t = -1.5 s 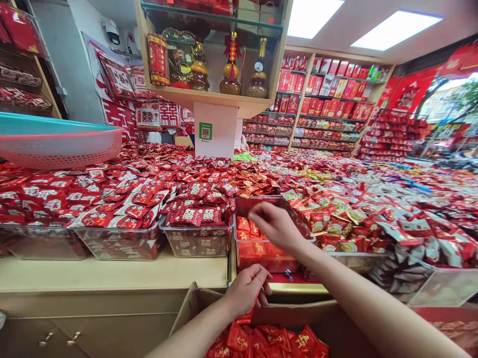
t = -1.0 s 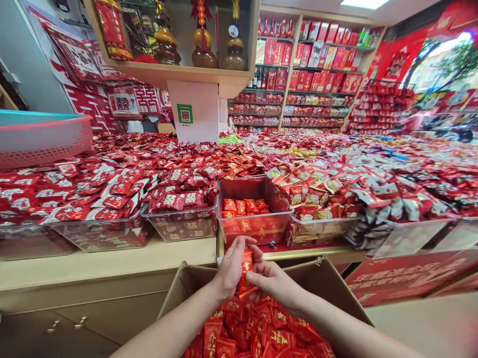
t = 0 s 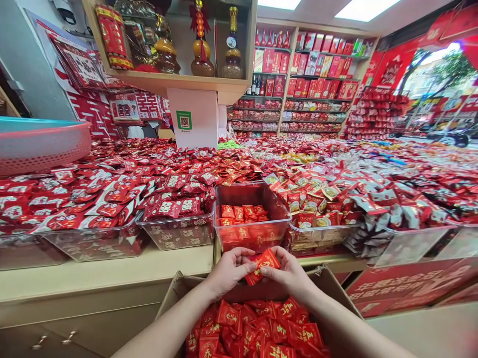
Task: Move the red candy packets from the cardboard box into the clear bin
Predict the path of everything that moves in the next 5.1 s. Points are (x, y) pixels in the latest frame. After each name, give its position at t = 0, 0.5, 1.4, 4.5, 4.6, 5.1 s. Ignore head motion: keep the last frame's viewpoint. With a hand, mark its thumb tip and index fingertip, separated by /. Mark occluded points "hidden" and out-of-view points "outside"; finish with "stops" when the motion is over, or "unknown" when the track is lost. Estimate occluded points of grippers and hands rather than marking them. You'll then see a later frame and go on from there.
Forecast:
red candy packet with gold lettering: hidden hidden hidden (254, 272) (248, 264) (252, 267)
red candy packet with gold lettering: hidden hidden hidden (267, 297) (261, 286) (259, 290)
left hand: (258, 265)/(256, 255) (261, 269)/(258, 253) (260, 266)/(255, 253) (268, 287)/(260, 276) (263, 275)/(254, 264) (262, 275)/(256, 258)
right hand: (261, 269)/(267, 260) (268, 254)/(268, 257) (260, 267)/(267, 266) unknown

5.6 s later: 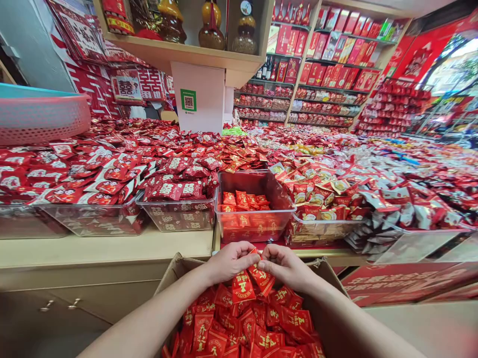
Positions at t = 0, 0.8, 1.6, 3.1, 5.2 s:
red candy packet with gold lettering: (262, 277) (262, 246) (270, 253) hidden hidden
red candy packet with gold lettering: (242, 286) (250, 289) (251, 310) (247, 316) (246, 319)
left hand: (259, 257)/(260, 257) (257, 249)/(253, 256) (267, 280)/(266, 282) (267, 293)/(259, 289) (270, 298)/(261, 293)
right hand: (259, 263)/(266, 265) (269, 243)/(269, 239) (269, 249)/(268, 244) (238, 229)/(250, 229) (239, 220)/(246, 221)

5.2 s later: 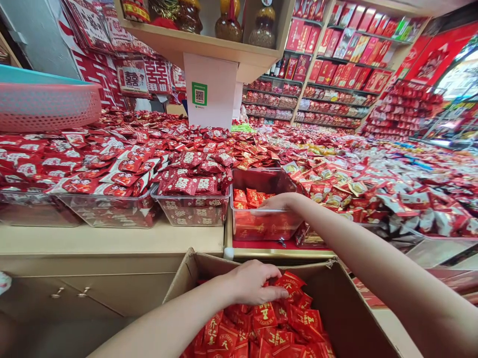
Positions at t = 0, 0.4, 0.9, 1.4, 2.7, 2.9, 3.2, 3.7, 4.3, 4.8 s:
red candy packet with gold lettering: (288, 286) (288, 287) (284, 290) (285, 291) (285, 292) (284, 292) (287, 284) (270, 243) (279, 250) (276, 252)
red candy packet with gold lettering: (264, 315) (262, 316) (261, 318) (260, 314) hidden hidden hidden (267, 283) (272, 293) (270, 296)
left hand: (288, 296)/(277, 290) (288, 297)/(279, 291) (286, 301)/(279, 289) (286, 302)/(281, 289) (287, 306)/(283, 289) (286, 306)/(283, 288) (287, 294)/(281, 289) (277, 252)/(279, 250) (285, 267)/(286, 250) (285, 270)/(286, 262)
right hand: (254, 216)/(258, 218) (251, 213)/(260, 218) (255, 204)/(262, 205) (263, 211)/(260, 208) (255, 197)/(252, 192) (253, 198)/(250, 196) (253, 189)/(250, 189) (277, 219)/(275, 218) (282, 252)/(273, 246) (278, 256)/(269, 248)

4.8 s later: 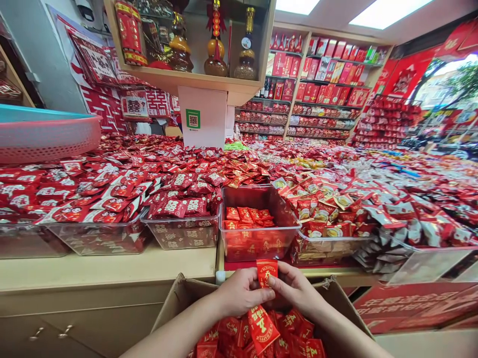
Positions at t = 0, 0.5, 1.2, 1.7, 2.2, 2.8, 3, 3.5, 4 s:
red candy packet with gold lettering: (267, 275) (265, 270) (265, 261) (266, 265) (234, 206) hidden hidden hidden hidden
red candy packet with gold lettering: (262, 327) (261, 324) (263, 314) (262, 320) (262, 317) (261, 317) (261, 318) (267, 304) (271, 284)
left hand: (277, 296)/(279, 286) (276, 293)/(280, 272) (272, 280)/(275, 276) (275, 288)/(275, 280) (271, 283)/(271, 287) (272, 290)/(275, 292) (270, 285)/(271, 289) (266, 269)/(264, 269) (268, 275)/(263, 263)
right hand: (270, 280)/(261, 271) (271, 281)/(263, 272) (273, 273)/(267, 270) (275, 279)/(269, 272) (233, 210)/(240, 211) (235, 214)/(237, 210) (235, 199)/(235, 200) (267, 293)/(266, 289) (276, 286)/(273, 272)

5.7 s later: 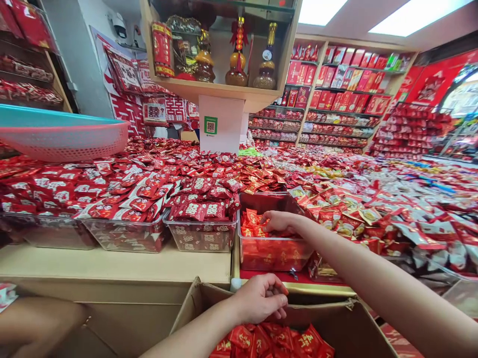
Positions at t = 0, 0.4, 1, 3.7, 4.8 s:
left hand: (291, 300)/(287, 296) (291, 301)/(290, 298) (289, 300)/(289, 297) outside unknown
right hand: (264, 232)/(259, 227) (269, 236)/(266, 235) (254, 226)/(247, 215) unknown

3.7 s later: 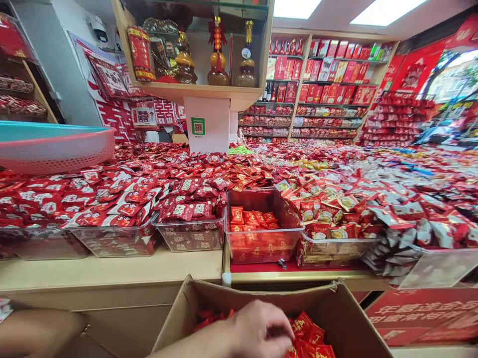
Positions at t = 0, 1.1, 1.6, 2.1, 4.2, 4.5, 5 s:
red candy packet with gold lettering: hidden hidden (280, 324) (280, 313) hidden hidden hidden
red candy packet with gold lettering: hidden hidden hidden (251, 317) (246, 326) stops

